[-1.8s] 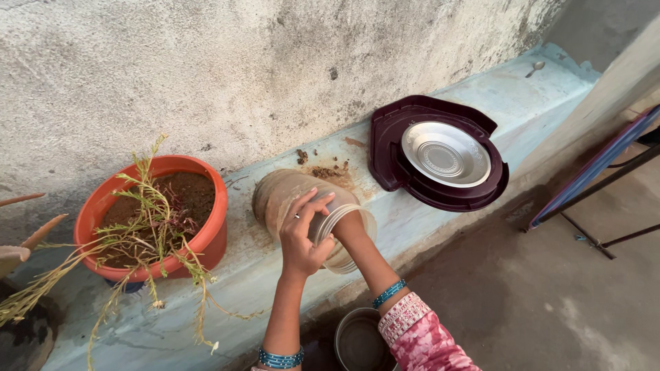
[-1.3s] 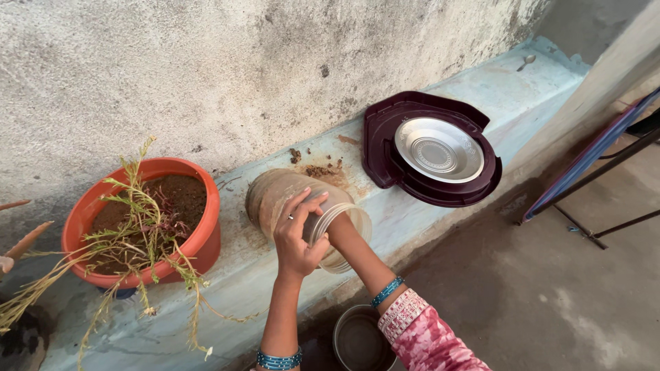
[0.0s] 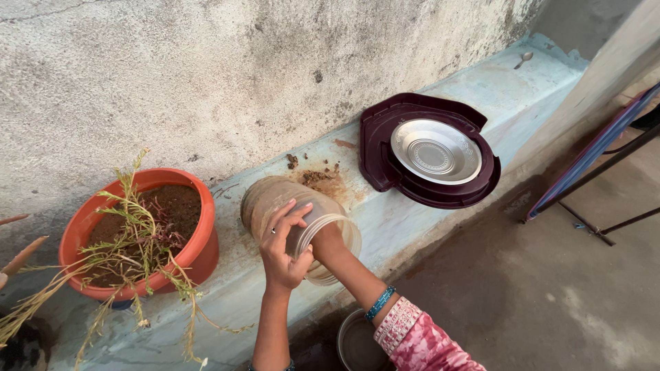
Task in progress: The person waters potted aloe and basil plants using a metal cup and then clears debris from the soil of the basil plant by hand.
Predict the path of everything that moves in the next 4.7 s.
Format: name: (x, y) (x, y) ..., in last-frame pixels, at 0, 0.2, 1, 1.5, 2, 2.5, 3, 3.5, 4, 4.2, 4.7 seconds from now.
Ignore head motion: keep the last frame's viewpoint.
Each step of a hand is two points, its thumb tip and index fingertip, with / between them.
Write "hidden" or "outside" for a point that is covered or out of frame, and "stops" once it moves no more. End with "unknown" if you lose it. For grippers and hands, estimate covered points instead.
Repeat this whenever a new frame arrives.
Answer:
clear plastic jar with soil: (299, 226) (298, 226) (294, 229) (292, 229) (291, 229) (291, 231) (288, 229) (276, 231) (285, 229) stops
left hand: (303, 245)/(303, 223) (302, 246)/(307, 216) (297, 248)/(299, 224) (290, 251)/(288, 228) (288, 250)/(288, 224) (295, 250)/(294, 225) (283, 249)/(279, 233) (260, 253)/(254, 233) (278, 250)/(271, 233) stops
right hand: (301, 233)/(299, 218) (297, 232)/(296, 217) (281, 242)/(276, 234) (287, 238)/(285, 216) (293, 236)/(290, 218) (296, 233)/(293, 216) (287, 236)/(283, 214) (275, 250)/(277, 234) (284, 239)/(277, 219) (285, 244)/(277, 216) (281, 243)/(275, 215)

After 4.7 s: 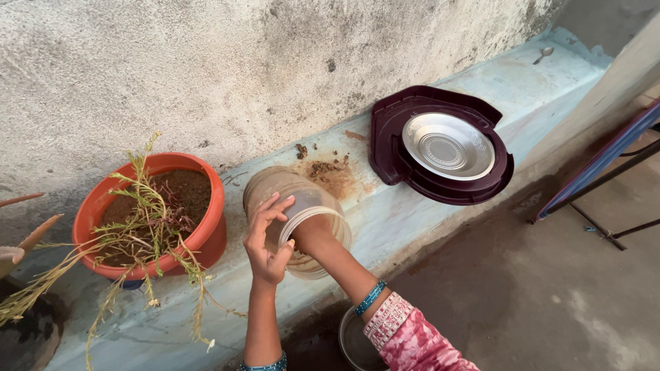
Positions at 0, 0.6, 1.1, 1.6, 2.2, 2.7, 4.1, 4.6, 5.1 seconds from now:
clear plastic jar with soil: (296, 220) (297, 219) (298, 219) (300, 220) (292, 223) (294, 223) (280, 213) (289, 208) (308, 214)
left hand: (288, 241)/(282, 224) (286, 240)/(280, 222) (290, 239)/(286, 223) (296, 241)/(292, 224) (281, 245)/(275, 227) (286, 249)/(282, 230) (263, 197)/(271, 185) (288, 193)/(294, 182) (335, 220)/(333, 207)
right hand: (291, 234)/(285, 206) (291, 233)/(284, 206) (283, 229)/(276, 210) (285, 232)/(282, 215) (283, 244)/(277, 220) (271, 260)/(256, 235) (262, 234)/(257, 229) (277, 216)/(271, 203) (301, 230)/(290, 212)

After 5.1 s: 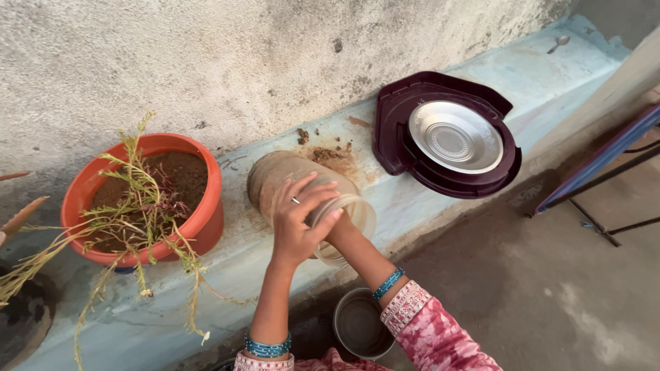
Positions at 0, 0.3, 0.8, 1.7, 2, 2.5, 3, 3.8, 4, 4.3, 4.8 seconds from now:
clear plastic jar with soil: (309, 203) (316, 206) (315, 210) (311, 213) (308, 213) (308, 212) (303, 210) (289, 197) (283, 188) (280, 191) (276, 193)
left hand: (338, 211)/(336, 197) (355, 224)/(353, 212) (355, 235)/(352, 223) (352, 242)/(353, 233) (344, 238)/(347, 228) (341, 232)/(340, 220) (326, 219)/(326, 207) (288, 178)/(296, 170) (275, 165)/(286, 156) (270, 159)/(279, 153) (259, 167)/(269, 158)
right hand: (299, 218)/(289, 198) (313, 217)/(297, 209) (317, 226)/(299, 214) (313, 228)/(298, 215) (312, 227)/(299, 214) (300, 243)/(293, 221) (316, 253)/(318, 251) (280, 229)/(291, 234) (274, 219)/(282, 217) (287, 193)/(287, 210) (365, 165)/(364, 193)

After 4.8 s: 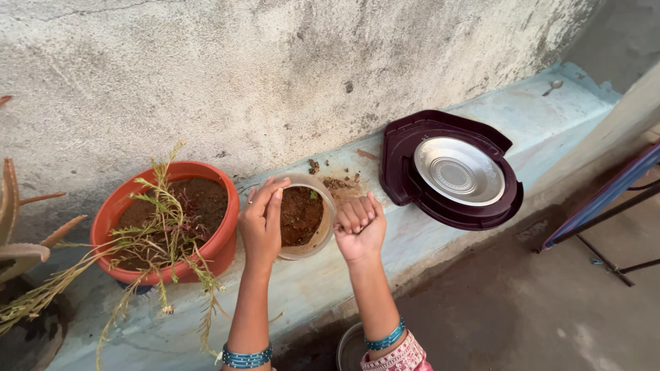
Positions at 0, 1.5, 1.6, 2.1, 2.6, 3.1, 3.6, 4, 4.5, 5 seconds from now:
clear plastic jar with soil: (292, 215) (298, 214) (296, 215) (297, 221) (298, 233) (307, 249) (311, 251) stops
handful of dry plant debris: (351, 229) (334, 188) stops
left hand: (277, 191)/(286, 183) (286, 196)/(292, 186) (285, 198)/(292, 188) (285, 203)/(292, 192) (296, 235)/(303, 221) (328, 279)/(336, 265) (338, 287)/(347, 272) stops
right hand: (373, 192)/(373, 218) (363, 159)/(343, 162) (362, 158)/(345, 155) (331, 187)/(323, 203) (328, 245)/(323, 243) (308, 257)/(308, 246) (305, 269)/(302, 256) stops

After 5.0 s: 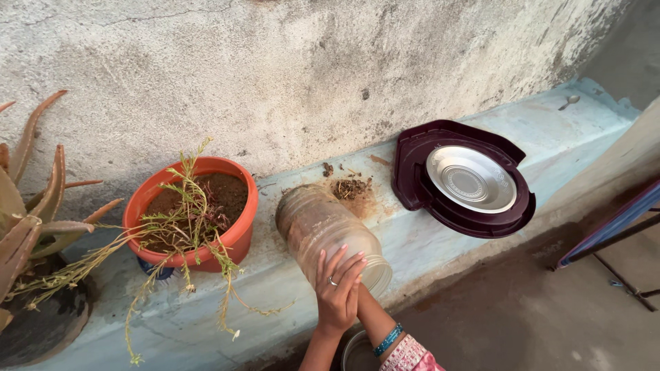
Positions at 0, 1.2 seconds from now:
left hand: (355, 275)/(363, 262) (324, 265)/(333, 253)
right hand: (316, 268)/(313, 253) (307, 275)/(300, 254)

